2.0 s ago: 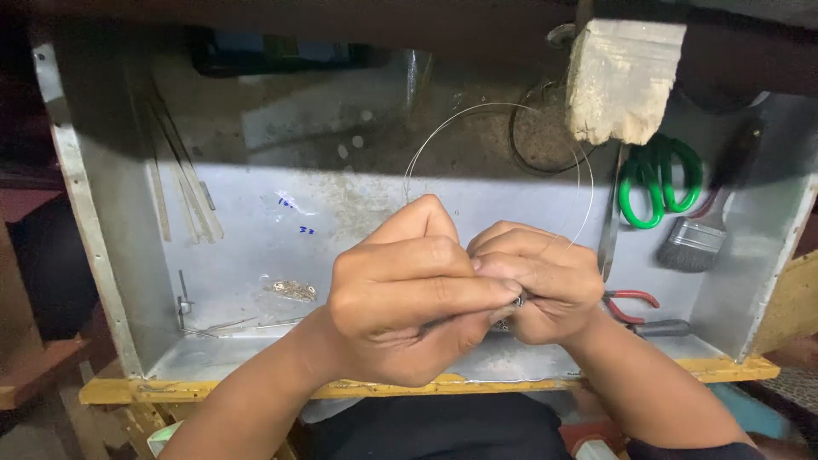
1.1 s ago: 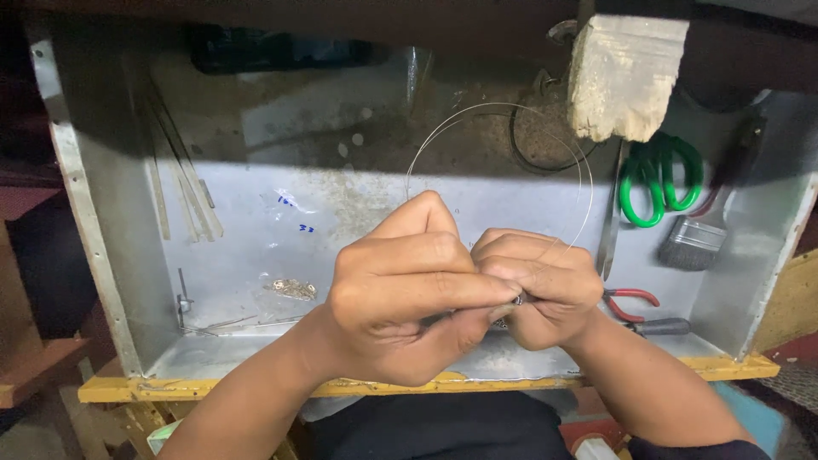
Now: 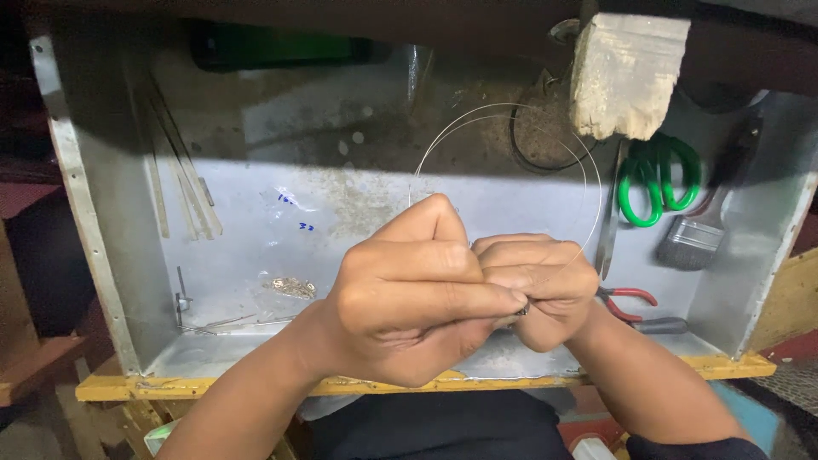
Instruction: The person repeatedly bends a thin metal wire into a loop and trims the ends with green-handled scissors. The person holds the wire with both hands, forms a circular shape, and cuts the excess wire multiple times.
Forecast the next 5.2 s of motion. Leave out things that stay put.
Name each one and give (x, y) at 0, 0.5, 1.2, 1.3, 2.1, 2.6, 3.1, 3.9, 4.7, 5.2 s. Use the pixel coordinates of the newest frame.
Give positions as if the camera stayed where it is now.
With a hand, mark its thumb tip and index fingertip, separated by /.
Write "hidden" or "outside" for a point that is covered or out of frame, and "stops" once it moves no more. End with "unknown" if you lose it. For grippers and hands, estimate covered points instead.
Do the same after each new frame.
thin metal wire loop: (504, 105) (502, 78) (498, 78) (498, 81) (502, 93) (499, 85) (501, 80) (493, 80) (489, 81) (489, 95)
pliers with one red and one black handle: (525, 308) (536, 300) (531, 285) (531, 285) (534, 307) (531, 317) (531, 297) (526, 285) (525, 298) (526, 310)
left hand: (500, 311)/(519, 303) (501, 313)/(521, 299) (502, 300)/(517, 289) (504, 312)/(515, 289) (505, 320)/(520, 303) (497, 332)/(522, 310) (508, 307)/(517, 299) (503, 299)/(515, 292) (499, 308)/(515, 297) (503, 315)/(517, 305)
right hand: (492, 287)/(475, 295) (490, 297)/(479, 257) (493, 276)/(491, 243) (494, 281)/(491, 242) (495, 296)/(504, 302) (500, 299)/(481, 309) (494, 266)/(493, 252) (503, 289)/(487, 245) (499, 282)/(499, 292) (498, 283)/(484, 301)

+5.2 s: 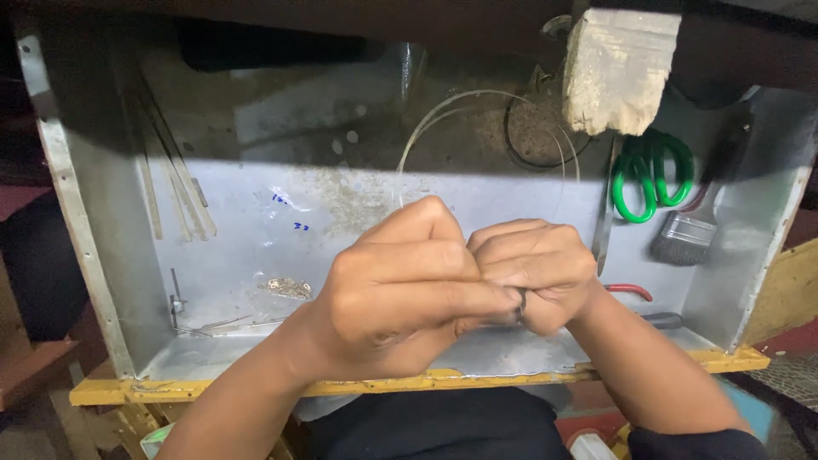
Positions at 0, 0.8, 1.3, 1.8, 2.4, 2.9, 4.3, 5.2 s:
thin metal wire loop: (483, 92) (504, 153) (500, 148) (495, 147) (503, 152) stops
green-handled scissors: (651, 164) (651, 164) (651, 164) (513, 257) (500, 271) stops
pliers with one red and one black handle: (521, 305) (562, 152) stops
left hand: (499, 312)/(513, 301) (476, 222)/(478, 221) (473, 213)/(474, 218) (460, 210)/(466, 208) (459, 213)/(468, 212) (463, 217)/(472, 216) (469, 213)/(475, 214) (461, 212)/(470, 213)
right hand: (494, 280)/(480, 299) (563, 156)/(586, 157) (640, 186)/(687, 196) (464, 275)/(503, 262) (450, 268)/(487, 269) (450, 260)/(490, 272) (484, 239)/(526, 270) (457, 251)/(492, 267)

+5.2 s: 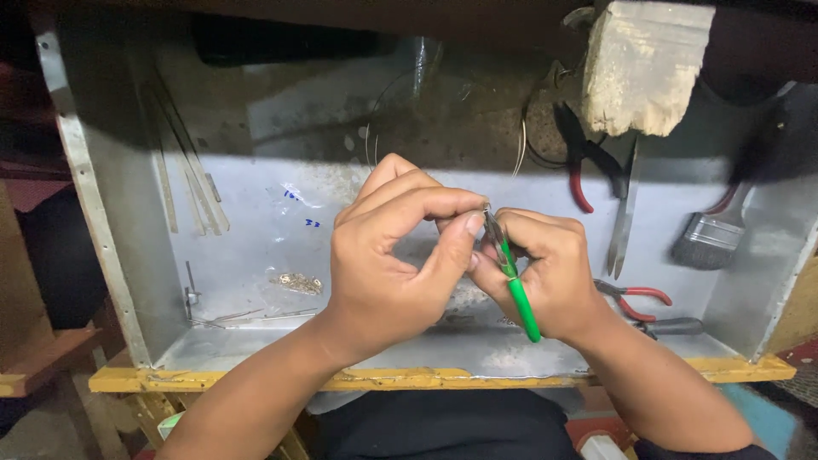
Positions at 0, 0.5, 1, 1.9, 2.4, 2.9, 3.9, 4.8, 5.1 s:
thin metal wire loop: (521, 148) (531, 149) (531, 151) (530, 155) (535, 154) hidden hidden (375, 128) (360, 129)
green-handled scissors: (510, 271) (512, 272) (513, 272) (500, 279) (505, 278) (627, 231) hidden (669, 173) (669, 173)
pliers with one red and one black handle: (582, 149) (582, 149) (582, 149) (582, 149) (582, 149) (582, 149) (599, 155) (520, 245) (510, 248)
left hand: (471, 212)/(481, 213) (474, 216)/(481, 216) (472, 216)/(482, 218) (470, 216)/(463, 235) (471, 215)/(465, 237) (459, 211)/(457, 238) (440, 178)/(459, 184) (482, 246)/(484, 237) (476, 262)/(482, 250)
right hand: (467, 250)/(503, 268) (479, 244)/(517, 268) (468, 247)/(488, 269) (485, 253)/(524, 275) (490, 249)/(530, 274) (571, 208)/(626, 240) (601, 156)/(634, 191) (497, 238)/(485, 219) (498, 232)/(484, 218)

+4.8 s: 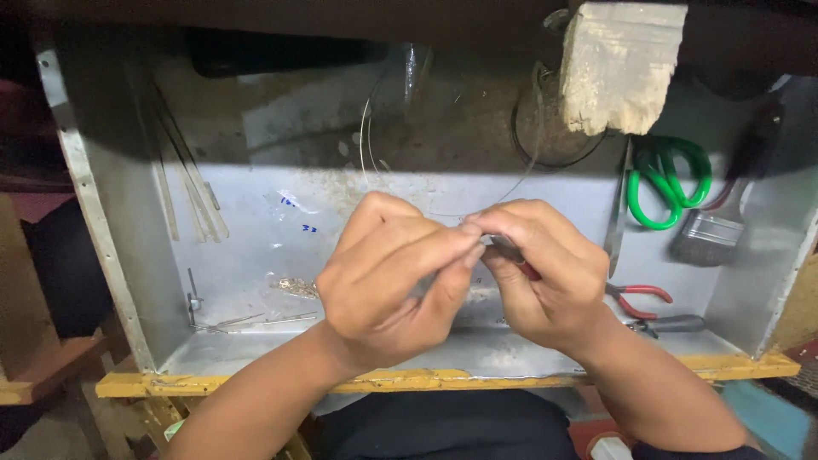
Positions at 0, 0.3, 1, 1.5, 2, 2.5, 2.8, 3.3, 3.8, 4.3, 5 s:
thin metal wire loop: (366, 134) (351, 135) (355, 135) (356, 135) (360, 132) (371, 126) (471, 74) (485, 70) (475, 41) (479, 51) (481, 66)
pliers with one red and one black handle: (504, 247) (492, 249) (483, 248) (485, 248) (485, 250) (494, 263) (501, 292) (506, 303) (501, 279) (503, 282) (501, 287)
left hand: (472, 248)/(473, 239) (466, 264)/(472, 252) (461, 252)/(469, 251) (463, 252)/(472, 252) (463, 261)/(475, 259) (473, 274)/(482, 265) (486, 300)/(502, 296) (482, 321)/(505, 304) (475, 296)/(494, 292) (484, 300)/(498, 295) (485, 294)/(497, 304)
right hand: (490, 240)/(477, 221) (491, 234)/(476, 220) (495, 226)/(476, 215) (487, 225)/(480, 216) (487, 231)/(480, 216) (497, 249)/(479, 235) (502, 275)/(489, 281) (508, 291)/(479, 287) (495, 260)/(485, 244) (496, 258)/(489, 242) (498, 296)/(494, 259)

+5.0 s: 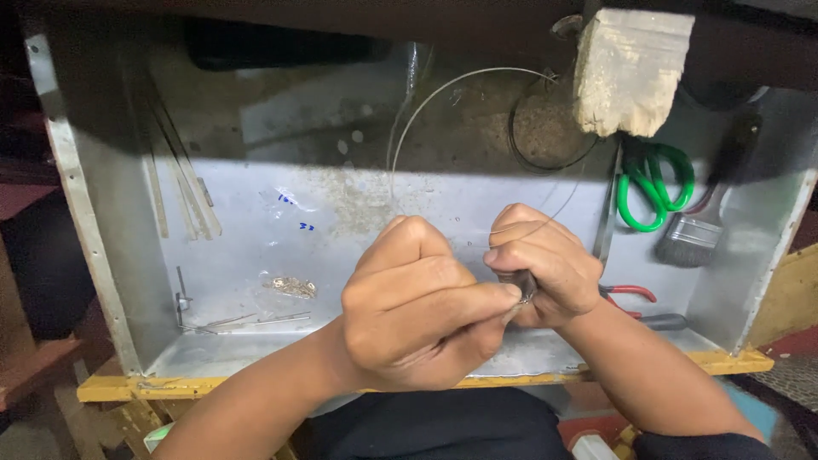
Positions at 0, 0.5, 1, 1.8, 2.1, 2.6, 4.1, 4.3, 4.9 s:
left hand: (496, 292)/(506, 302) (498, 295)/(512, 293) (497, 293)/(508, 288) (503, 303)/(511, 300) (498, 313)/(511, 296) (494, 315)/(516, 295) (496, 293)/(508, 293) stops
right hand: (502, 295)/(495, 259) (500, 296)/(486, 246) (496, 298)/(483, 243) (497, 293)/(488, 256) (495, 286)/(485, 285) (496, 281)/(473, 260) (504, 255)/(489, 279) (505, 260)/(487, 284) (489, 279)/(480, 255)

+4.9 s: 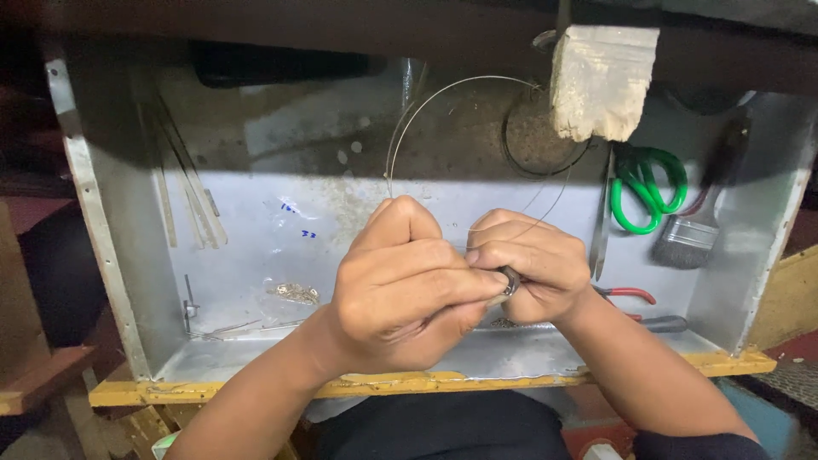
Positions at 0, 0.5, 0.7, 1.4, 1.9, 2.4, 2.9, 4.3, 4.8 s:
thin metal wire loop: (481, 77) (480, 84) (473, 82) (477, 88) (477, 100) (475, 71) (473, 75) (472, 80) (459, 100)
pliers with one red and one black handle: (510, 279) (510, 285) (513, 283) (516, 290) (515, 295) (514, 277) (511, 273) (515, 275) (515, 297)
left hand: (488, 291)/(497, 289) (489, 296)/(496, 289) (485, 292)/(500, 279) (487, 303)/(501, 284) (486, 311)/(504, 291) (486, 292)/(498, 284) (488, 295)/(497, 280) (490, 298)/(496, 288) (483, 307)/(499, 292)
right hand: (484, 279)/(475, 257) (499, 259)/(479, 277) (486, 275)/(473, 272) (490, 270)/(476, 281) (493, 276)/(480, 296) (492, 265)/(485, 242) (487, 284)/(484, 235) (487, 287)/(479, 252) (487, 278)/(474, 294)

